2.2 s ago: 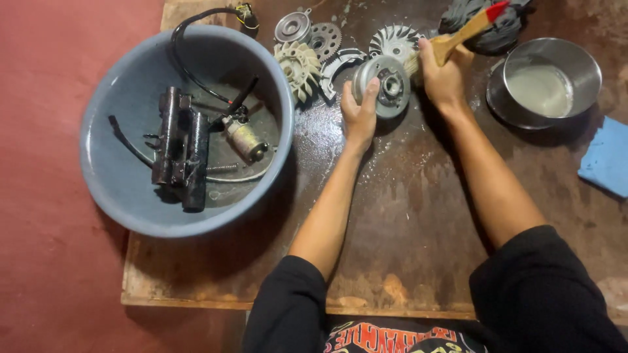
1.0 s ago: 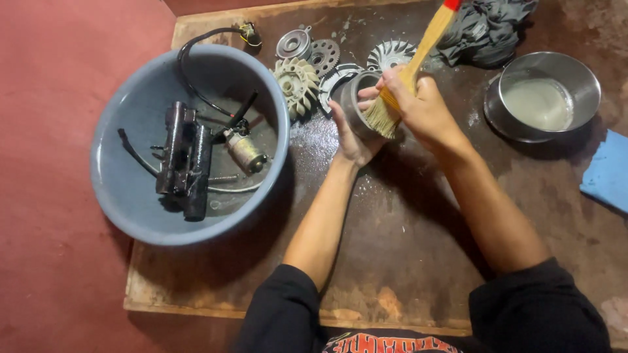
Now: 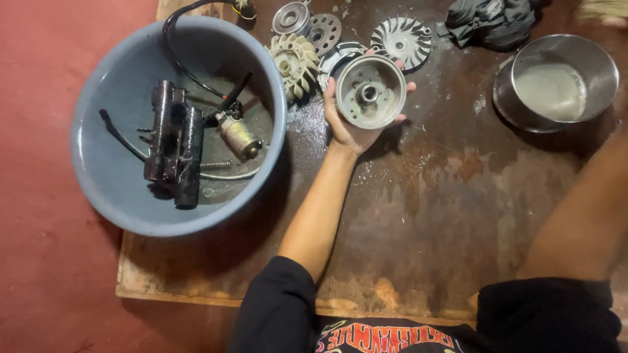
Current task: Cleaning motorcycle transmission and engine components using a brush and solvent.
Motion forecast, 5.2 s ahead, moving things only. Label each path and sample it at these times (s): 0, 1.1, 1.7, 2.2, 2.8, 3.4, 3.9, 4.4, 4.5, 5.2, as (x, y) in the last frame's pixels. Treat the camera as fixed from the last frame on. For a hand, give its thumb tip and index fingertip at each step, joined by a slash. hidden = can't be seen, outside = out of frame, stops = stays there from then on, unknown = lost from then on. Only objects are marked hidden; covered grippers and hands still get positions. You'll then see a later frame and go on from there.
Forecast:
wooden paintbrush with red tip: hidden (404, 111) (403, 89) (422, 92) (425, 91) (448, 86) (433, 92) (423, 80) (428, 82) (421, 86)
round metal flywheel drum: (370, 93) (372, 98) (383, 100) (382, 97) (385, 99) (392, 102) (385, 97) (386, 98) (389, 99) (386, 93)
left hand: (327, 76)/(372, 48) (336, 80)/(382, 59) (347, 83)/(393, 72) (343, 81)/(386, 64) (348, 83)/(385, 62) (358, 83)/(398, 63) (346, 82)/(390, 70) (350, 81)/(390, 62) (352, 82)/(391, 70) (351, 77)/(396, 74)

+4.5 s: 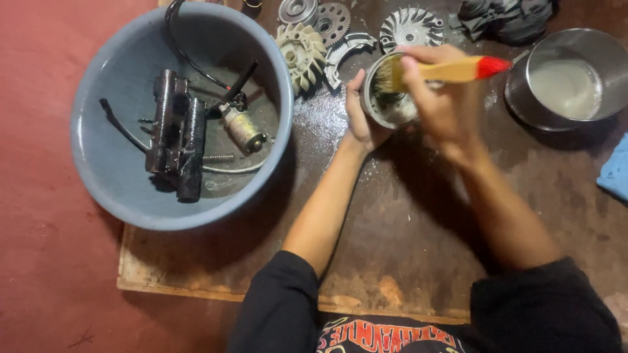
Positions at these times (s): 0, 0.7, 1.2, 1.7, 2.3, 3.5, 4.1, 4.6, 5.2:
wooden paintbrush with red tip: (440, 72) (431, 76) (468, 52) (465, 55) (473, 36) (413, 80) (476, 79) (422, 133) (405, 92)
round metal flywheel drum: (395, 90) (392, 84) (401, 90) (391, 81) (394, 86) (393, 79) (395, 88) (390, 81) (380, 83)
left hand: (357, 71)/(398, 59) (356, 66)/(403, 63) (363, 67)/(412, 65) (354, 67)/(406, 61) (355, 66)/(409, 61) (356, 68)/(403, 65) (357, 65)/(398, 55) (356, 61)/(393, 39) (360, 79)/(373, 40)
right hand: (400, 72)/(401, 60) (414, 66)/(416, 59) (427, 55)/(422, 52) (428, 66)/(425, 53) (432, 32)/(427, 21) (389, 82)/(386, 71) (445, 85)/(443, 70) (420, 127)/(414, 114) (393, 90)/(398, 79)

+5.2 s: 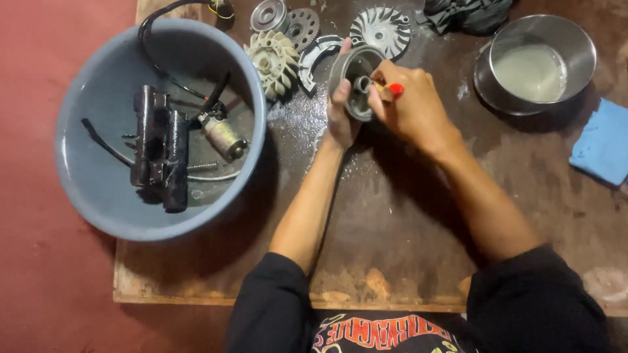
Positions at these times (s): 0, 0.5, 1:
wooden paintbrush with red tip: (383, 90) (495, 30) (540, 13)
round metal flywheel drum: (359, 83) (346, 79) (356, 75)
left hand: (338, 81)/(350, 43) (363, 91)/(327, 48) (370, 92)/(343, 40)
right hand: (371, 88)/(375, 78) (464, 19)/(465, 17) outside/(533, 9)

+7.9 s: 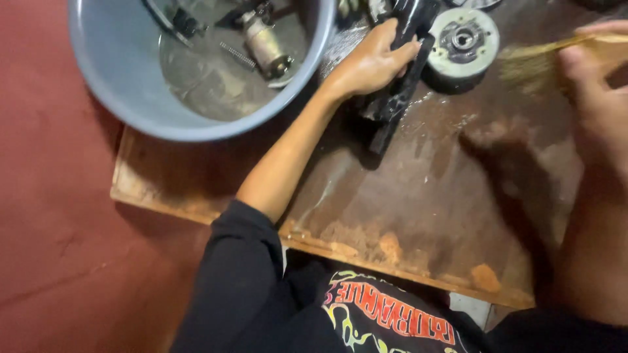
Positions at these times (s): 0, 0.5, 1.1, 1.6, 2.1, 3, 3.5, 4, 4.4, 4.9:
wooden paintbrush with red tip: hidden (454, 79) (532, 66) (502, 62) (618, 61) outside outside outside (494, 109) (457, 132)
black twin-tube metal bracket: (400, 67) (390, 72) (401, 78) (404, 78) (409, 60) (427, 54) (425, 78) (439, 71) (430, 92) (429, 90)
left hand: (419, 46)/(408, 50) (411, 59)/(401, 57) (426, 64)/(417, 66) (430, 65)/(419, 74) (406, 91)/(396, 62) (406, 77)/(417, 38) (413, 80)/(419, 58) (441, 97)/(421, 35) (400, 171)/(428, 82) (395, 172)/(425, 65)

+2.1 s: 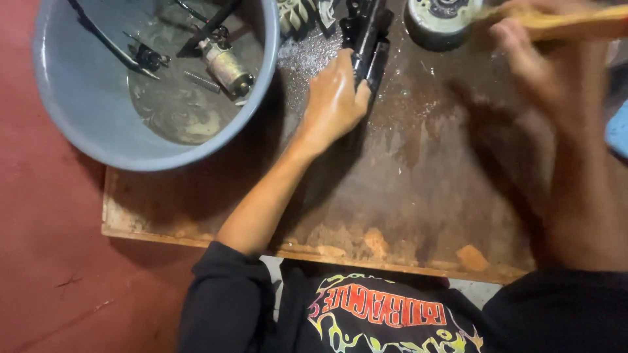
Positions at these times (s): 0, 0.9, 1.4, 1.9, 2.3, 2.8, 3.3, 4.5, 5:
wooden paintbrush with red tip: (559, 24) (607, 10) (622, 8) outside (447, 90) (418, 118) (453, 34) (467, 95) (432, 147)
black twin-tube metal bracket: (363, 54) (379, 45) (382, 69) (391, 61) (387, 83) (385, 81) (384, 82) (387, 79) (384, 87)
left hand: (365, 85)/(351, 58) (363, 71)/(365, 31) (370, 73)/(372, 50) (397, 86)/(368, 28) (374, 164)/(383, 73) (368, 166)/(376, 58) (367, 169)/(370, 57) (369, 167)/(371, 57) (366, 167)/(371, 62)
right hand: (512, 46)/(521, 32) (607, 12)/(615, 6) unknown

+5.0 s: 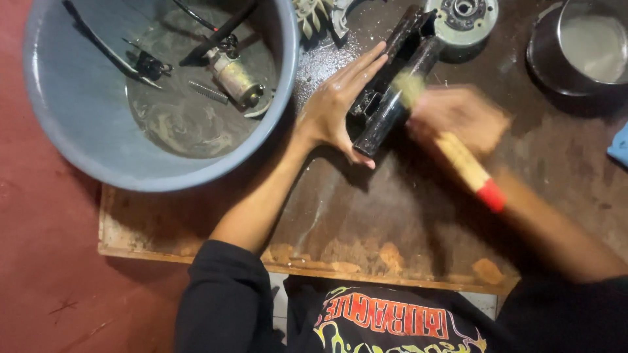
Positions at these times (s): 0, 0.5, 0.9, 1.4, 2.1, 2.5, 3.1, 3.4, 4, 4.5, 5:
wooden paintbrush with red tip: (446, 145) (518, 62) (493, 120) (479, 79) outside (374, 27) (410, 3) (374, 60) (390, 66) outside outside
black twin-tube metal bracket: (395, 83) (400, 80) (404, 78) (403, 77) (394, 82) (394, 85) (394, 91) (387, 94) (392, 83) (401, 71) (400, 77)
left hand: (374, 165)/(383, 57) (376, 165)/(387, 55) (378, 167)/(394, 57) (378, 165)/(395, 69) (377, 161)/(386, 72) (384, 150)/(365, 100) (384, 154)/(392, 89) (381, 158)/(383, 91) (375, 156)/(370, 90) (381, 151)/(379, 85) (378, 161)/(371, 82)
right hand: (420, 120)/(418, 107) (482, 50)/(487, 43) (456, 101)/(457, 88) (428, 92)/(435, 85) (414, 12)/(421, 20) (359, 61)/(373, 58) (380, 37)/(383, 34) (371, 55)/(372, 42) (374, 73)/(382, 69) (446, 7)/outside outside

